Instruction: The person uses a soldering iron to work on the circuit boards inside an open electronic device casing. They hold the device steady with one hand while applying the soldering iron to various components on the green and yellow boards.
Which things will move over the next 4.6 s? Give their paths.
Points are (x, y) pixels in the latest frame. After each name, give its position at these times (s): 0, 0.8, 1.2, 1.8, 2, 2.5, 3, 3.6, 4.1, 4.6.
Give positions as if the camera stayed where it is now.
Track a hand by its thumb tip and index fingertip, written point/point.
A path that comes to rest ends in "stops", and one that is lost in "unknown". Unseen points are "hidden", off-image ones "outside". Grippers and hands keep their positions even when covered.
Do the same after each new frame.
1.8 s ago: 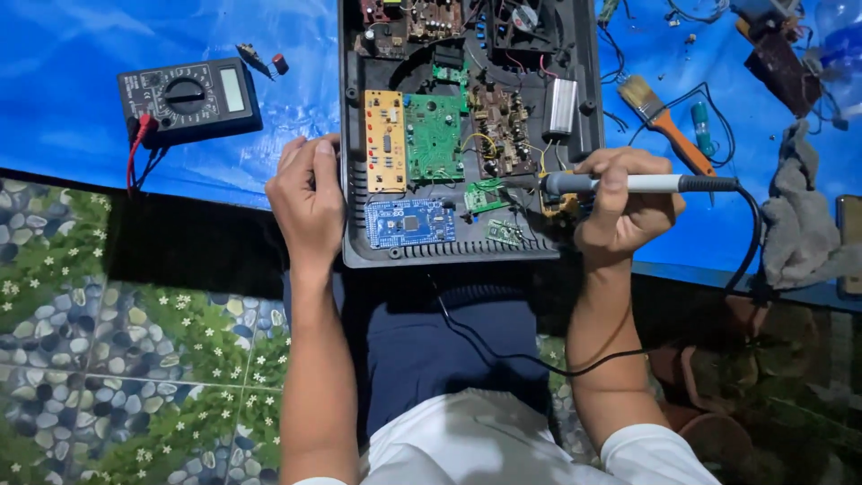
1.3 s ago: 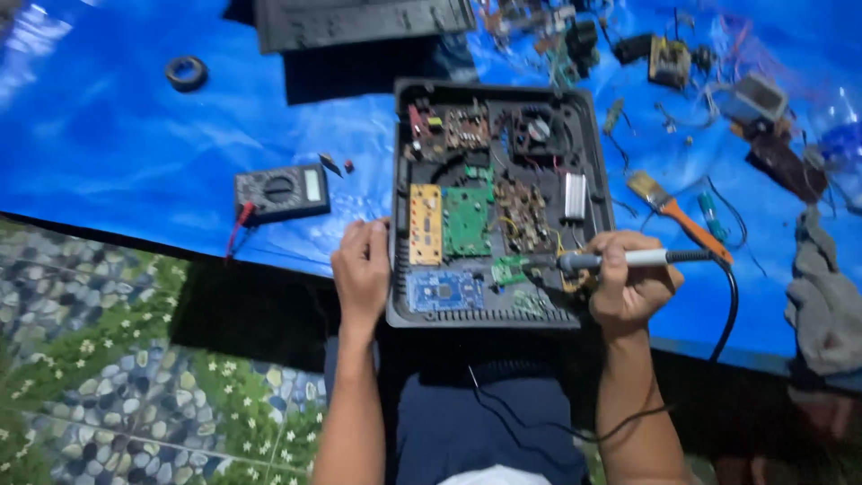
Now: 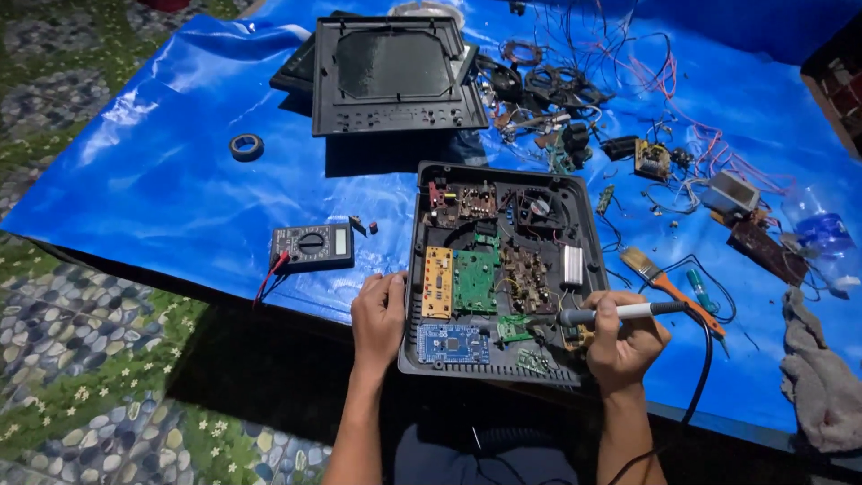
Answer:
grey and white soldering iron: (620, 313) (622, 315) (628, 318) (655, 329) (665, 331) (685, 352) (691, 324) (676, 321) (663, 315) (659, 311)
right hand: (610, 293)/(593, 308) (610, 295)/(593, 308) (614, 299)/(599, 311) (647, 312)/(630, 321) (663, 315)/(647, 325) (678, 342)/(670, 339) (679, 307)/(670, 312) (664, 306)/(657, 311) (650, 298)/(644, 307) (646, 294)/(641, 304)

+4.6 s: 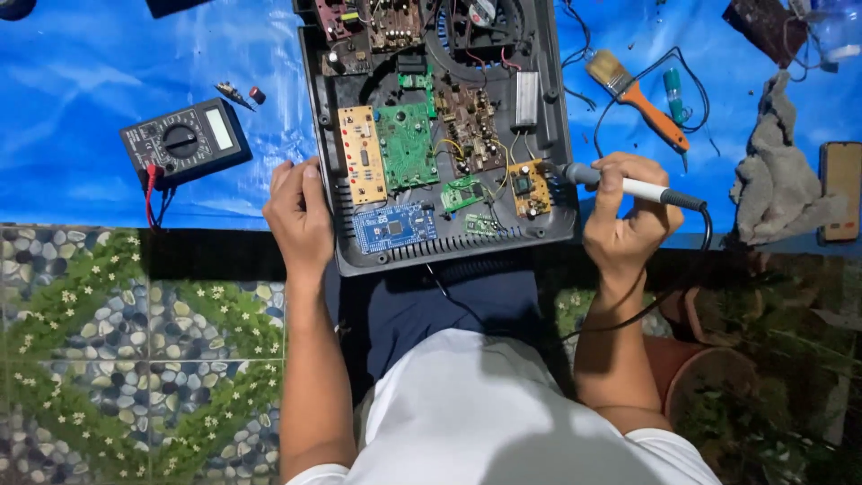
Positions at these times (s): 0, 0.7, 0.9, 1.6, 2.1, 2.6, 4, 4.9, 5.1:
grey and white soldering iron: (626, 186) (628, 185) (630, 184) (644, 195) (621, 226) (527, 210) (516, 202) stops
right hand: (615, 168)/(608, 175) (617, 166)/(606, 171) (618, 165)/(610, 171) (636, 179)/(629, 180) (611, 214)/(600, 215) (510, 198)/(509, 200) (501, 191)/(498, 192) stops

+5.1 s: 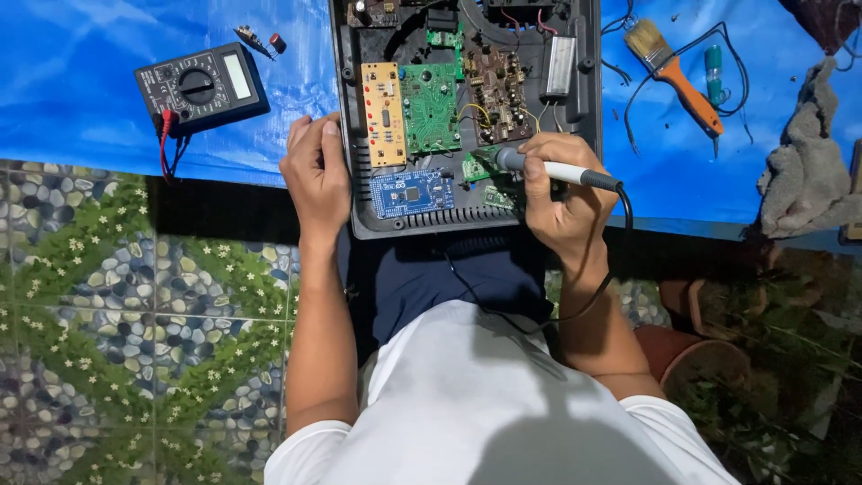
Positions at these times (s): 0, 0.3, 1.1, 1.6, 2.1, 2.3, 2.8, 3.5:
grey and white soldering iron: (547, 168) (544, 169) (610, 194) (674, 222) (634, 212) (627, 209) (618, 207) (609, 204)
right hand: (533, 155)/(530, 156) (531, 154)/(529, 158) (591, 179)/(585, 177) (670, 206)/(661, 204) (623, 195)/(615, 201) (613, 195)/(608, 202) (604, 190)/(598, 199) (586, 183)/(578, 191)

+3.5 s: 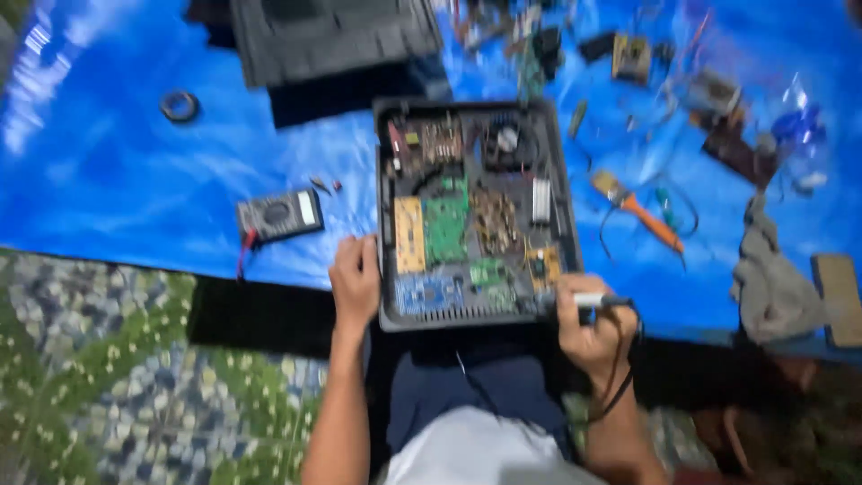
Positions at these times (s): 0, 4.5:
grey and white soldering iron: (583, 299) (576, 316)
left hand: (369, 237)/(379, 241) (186, 463)/(174, 427)
right hand: (563, 283)/(559, 290) (557, 319)/(555, 309)

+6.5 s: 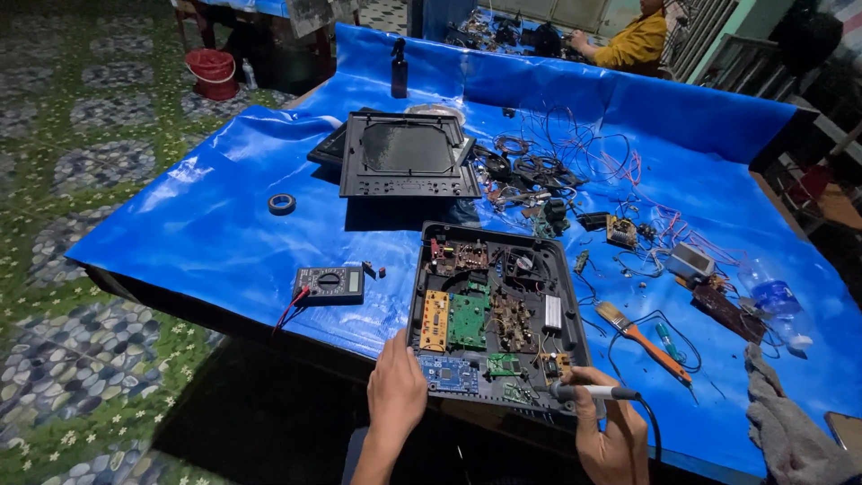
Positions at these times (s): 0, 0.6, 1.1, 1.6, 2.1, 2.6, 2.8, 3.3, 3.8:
grey and white soldering iron: (593, 392) (589, 392) (607, 411) (599, 409) (605, 412) (618, 412) (617, 415) (576, 403) (501, 378)
right hand: (580, 388)/(574, 370) (578, 383)/(567, 369) (598, 397)/(584, 383) (592, 398)/(576, 385) (596, 397)/(581, 384) (613, 399)/(594, 385) (613, 405)/(594, 388) (570, 396)/(554, 382) (496, 374)/(483, 364)

